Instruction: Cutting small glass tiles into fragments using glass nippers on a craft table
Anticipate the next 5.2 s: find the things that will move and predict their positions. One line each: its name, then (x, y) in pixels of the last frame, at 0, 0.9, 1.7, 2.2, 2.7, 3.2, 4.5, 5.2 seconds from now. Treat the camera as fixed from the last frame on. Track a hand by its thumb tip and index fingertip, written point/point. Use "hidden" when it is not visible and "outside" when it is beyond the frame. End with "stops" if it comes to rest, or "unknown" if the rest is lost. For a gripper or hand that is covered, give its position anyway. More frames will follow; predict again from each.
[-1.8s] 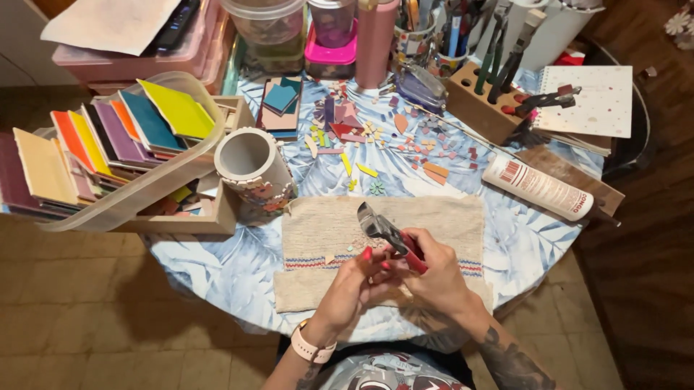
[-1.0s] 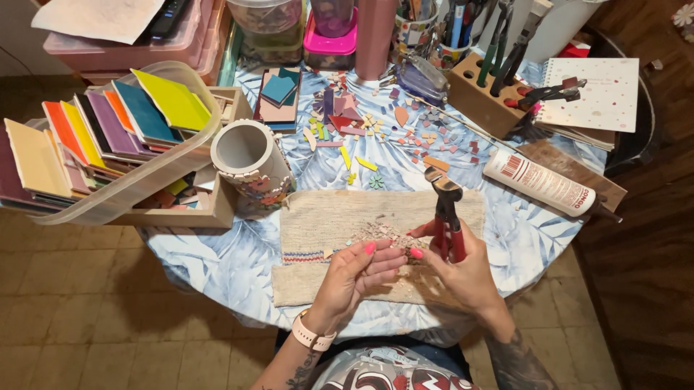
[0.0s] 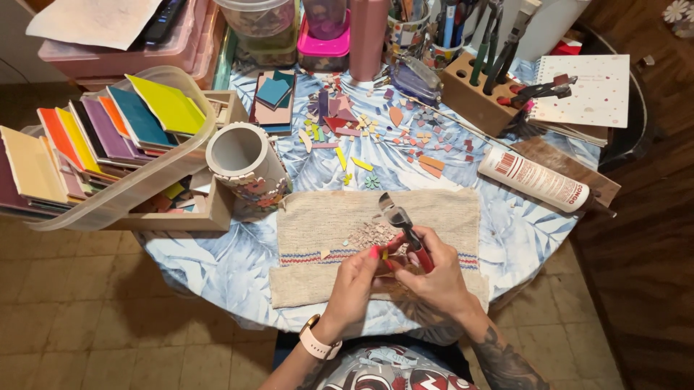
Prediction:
red-handled tile nippers: (408, 232) (411, 233) (413, 242) (408, 241) (410, 240) (424, 230) (425, 220) (421, 221)
small yellow-green tile fragment: (385, 256) (386, 259) (386, 256) (387, 251) hidden hidden (388, 254) (352, 231)
left hand: (378, 251)/(400, 260) (369, 249)/(396, 246) (382, 253)/(379, 262) (381, 254)/(380, 260) (373, 250)/(390, 258) (367, 244)/(367, 245) (384, 251)/(379, 251) (357, 232)/(339, 217)
right hand: (393, 266)/(402, 236) (396, 268)/(401, 240) (390, 264)/(402, 239) (387, 263)/(406, 235) (393, 264)/(402, 236) (407, 252)/(409, 229) stops

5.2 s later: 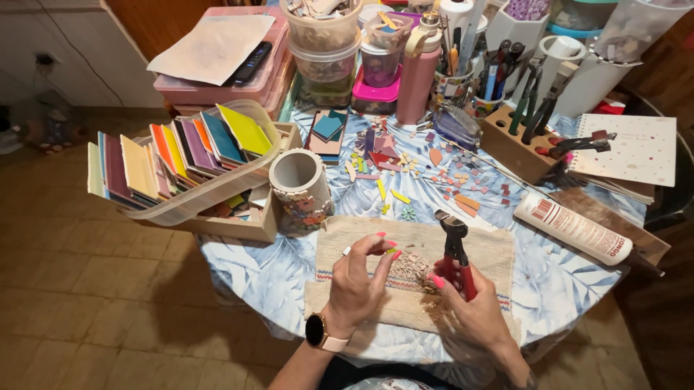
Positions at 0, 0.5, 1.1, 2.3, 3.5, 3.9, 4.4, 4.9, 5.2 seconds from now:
red-handled tile nippers: (454, 253) (462, 252) (463, 252) (452, 257) (457, 294) (460, 297) (465, 301) stops
small yellow-green tile fragment: (390, 251) (420, 277) (427, 285) hidden (413, 280) (418, 282) (424, 284) stops
left hand: (394, 253)/(380, 236) (414, 283)/(410, 250) (425, 289)/(423, 247) (420, 272)/(408, 287) (409, 272)/(401, 285) (415, 273)/(405, 293) (422, 274)/(408, 293) (425, 275)/(418, 292) (420, 275)/(419, 296)
right hand: (435, 278)/(435, 267) (438, 284)/(434, 266) (436, 287)/(436, 263) (440, 281)/(437, 274) (483, 312)/(466, 295) (480, 314)/(482, 310) (480, 314)/(478, 307) (495, 326)/(476, 298) (489, 328)/(473, 300)

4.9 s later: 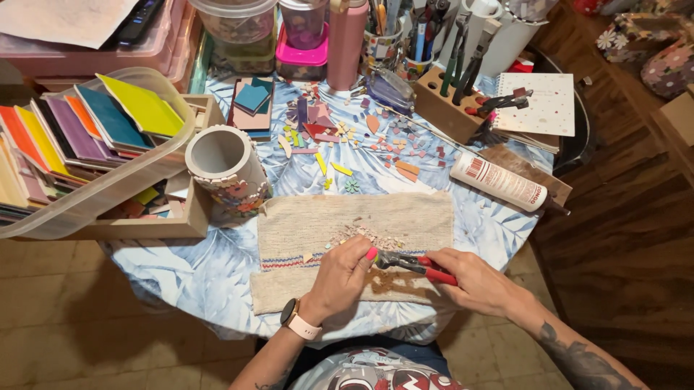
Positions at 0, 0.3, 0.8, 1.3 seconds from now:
right hand: (440, 284)/(422, 261) (436, 287)/(419, 263) (433, 280)/(432, 280) (432, 278)/(428, 272)

